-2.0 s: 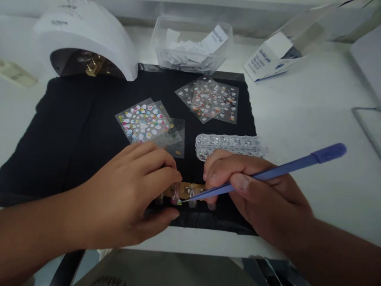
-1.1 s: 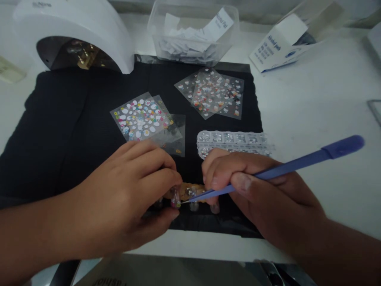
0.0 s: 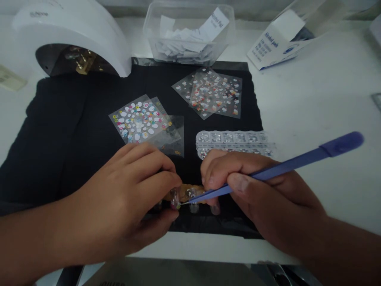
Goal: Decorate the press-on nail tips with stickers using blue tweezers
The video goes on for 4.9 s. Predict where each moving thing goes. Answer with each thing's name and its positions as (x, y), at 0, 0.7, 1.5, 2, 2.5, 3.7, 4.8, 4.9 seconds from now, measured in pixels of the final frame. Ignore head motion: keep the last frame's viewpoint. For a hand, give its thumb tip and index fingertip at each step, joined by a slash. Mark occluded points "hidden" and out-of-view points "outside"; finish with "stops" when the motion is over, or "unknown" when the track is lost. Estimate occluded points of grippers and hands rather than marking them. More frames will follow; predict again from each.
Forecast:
blue tweezers: (273, 172) (273, 171) (266, 173) (264, 174) (264, 170) (286, 169) hidden hidden
clear sheet of white and colorful stickers: (138, 121) (138, 121) (138, 121) (138, 121) (138, 121) (138, 121) (144, 122) (146, 120)
left hand: (172, 199)/(179, 195) (173, 198)/(181, 192) (173, 199)/(181, 194) (172, 199)/(182, 194) (173, 199)/(180, 192) (173, 201)/(182, 190) (139, 124)/(137, 108) (140, 124)/(139, 108)
right hand: (221, 173)/(209, 192) (225, 170)/(212, 194) (221, 170)/(212, 193) (218, 173)/(211, 197) (221, 169)/(213, 193) (259, 159)/(244, 188) unknown

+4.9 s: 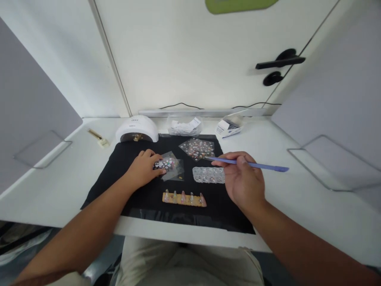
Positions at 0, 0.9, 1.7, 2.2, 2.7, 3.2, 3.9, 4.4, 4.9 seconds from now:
blue tweezers: (248, 164) (223, 164) (218, 165) (216, 168) (211, 170) (219, 167) (220, 166) (218, 165) (217, 171)
clear sheet of white and colorful stickers: (164, 163) (179, 168) (181, 166) (181, 169) (182, 163) (185, 162) (187, 162) (184, 160) (181, 156)
left hand: (162, 165)/(161, 157) (176, 175)/(170, 148) (176, 183)/(178, 164) (176, 185)/(179, 167) (176, 181)/(177, 161) (175, 180)/(175, 165) (175, 186)/(177, 166) (174, 181)/(178, 165) (177, 185)/(179, 168)
right hand: (236, 153)/(226, 157) (222, 167)/(202, 166) (220, 168)/(199, 167) (218, 170)/(197, 168) (216, 173)/(198, 170) (224, 165)/(204, 167) (222, 167)/(202, 167) (223, 167)/(204, 167) (217, 175)/(196, 173)

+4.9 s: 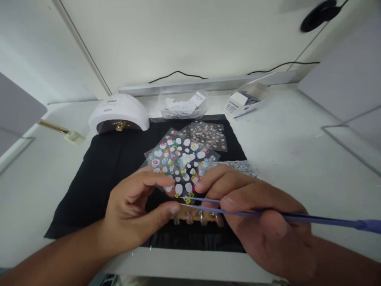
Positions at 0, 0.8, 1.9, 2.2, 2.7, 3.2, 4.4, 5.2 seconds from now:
blue tweezers: (286, 216) (260, 208) (264, 214) (259, 213) (260, 213) (259, 211) (261, 209) (258, 215)
clear sheet of white and colorful stickers: (182, 161) (178, 167) (177, 169) (175, 168) (175, 167) (176, 168) stops
left hand: (177, 206)/(179, 184) (176, 202)/(183, 185) (174, 198)/(183, 191) (173, 199)/(181, 196) (173, 201)/(182, 203) (169, 204)/(178, 205) (173, 204)/(177, 207) (177, 210)/(180, 200)
right hand: (279, 223)/(221, 213) (259, 207)/(215, 204) (254, 218)/(212, 213) (255, 216)/(211, 212) (258, 221)/(212, 218) (257, 220)/(212, 219) (255, 210)/(215, 215) (262, 225)/(220, 223)

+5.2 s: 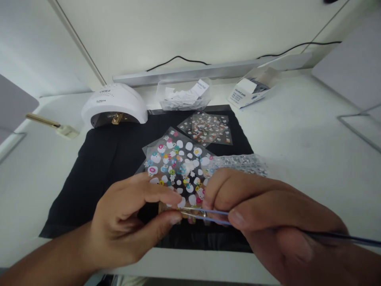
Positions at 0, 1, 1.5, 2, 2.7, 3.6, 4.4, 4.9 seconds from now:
blue tweezers: hidden (269, 225) (259, 222) (259, 221) (265, 223) (266, 201) hidden (214, 157)
clear sheet of white and colorful stickers: (180, 167) (180, 172) (178, 173) (178, 171) (179, 168) (178, 168) (165, 154) (162, 156)
small yellow nail sticker: hidden hidden hidden hidden hidden (180, 203) (187, 234) (182, 208)
left hand: (179, 212)/(181, 202) (175, 202)/(183, 194) (175, 199)/(183, 194) (173, 201)/(182, 200) (177, 206)/(181, 202) (180, 210)/(186, 192) (148, 164)/(159, 147) (183, 228)/(184, 200)

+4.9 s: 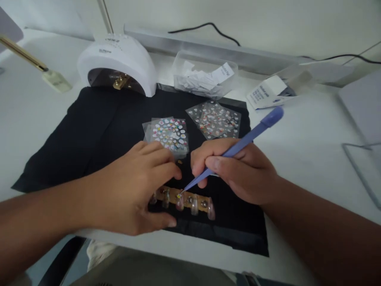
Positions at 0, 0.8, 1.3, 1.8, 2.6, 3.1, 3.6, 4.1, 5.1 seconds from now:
blue tweezers: (232, 151) (206, 142) stops
left hand: (170, 212)/(177, 186) (175, 202)/(178, 194) (176, 203)/(178, 195) (177, 202)/(179, 195) (178, 203)/(179, 195) (178, 204)/(178, 190) (176, 202)/(177, 192) (177, 198)/(176, 199) (180, 204)/(176, 208)
right hand: (198, 160)/(196, 176) (184, 155)/(185, 168) stops

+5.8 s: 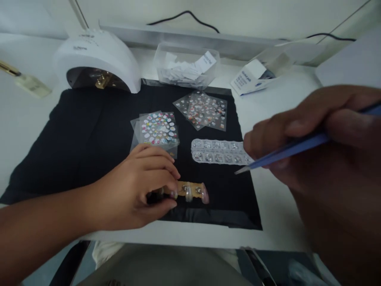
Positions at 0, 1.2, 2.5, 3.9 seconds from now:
blue tweezers: (310, 141) (280, 150) (284, 150) hidden
left hand: (172, 197)/(174, 196) (177, 195)/(173, 196) (173, 199)/(177, 181) (156, 144)/(152, 121)
right hand: (309, 101)/(293, 127) (273, 140)/(252, 151) (269, 143)/(252, 157) unknown

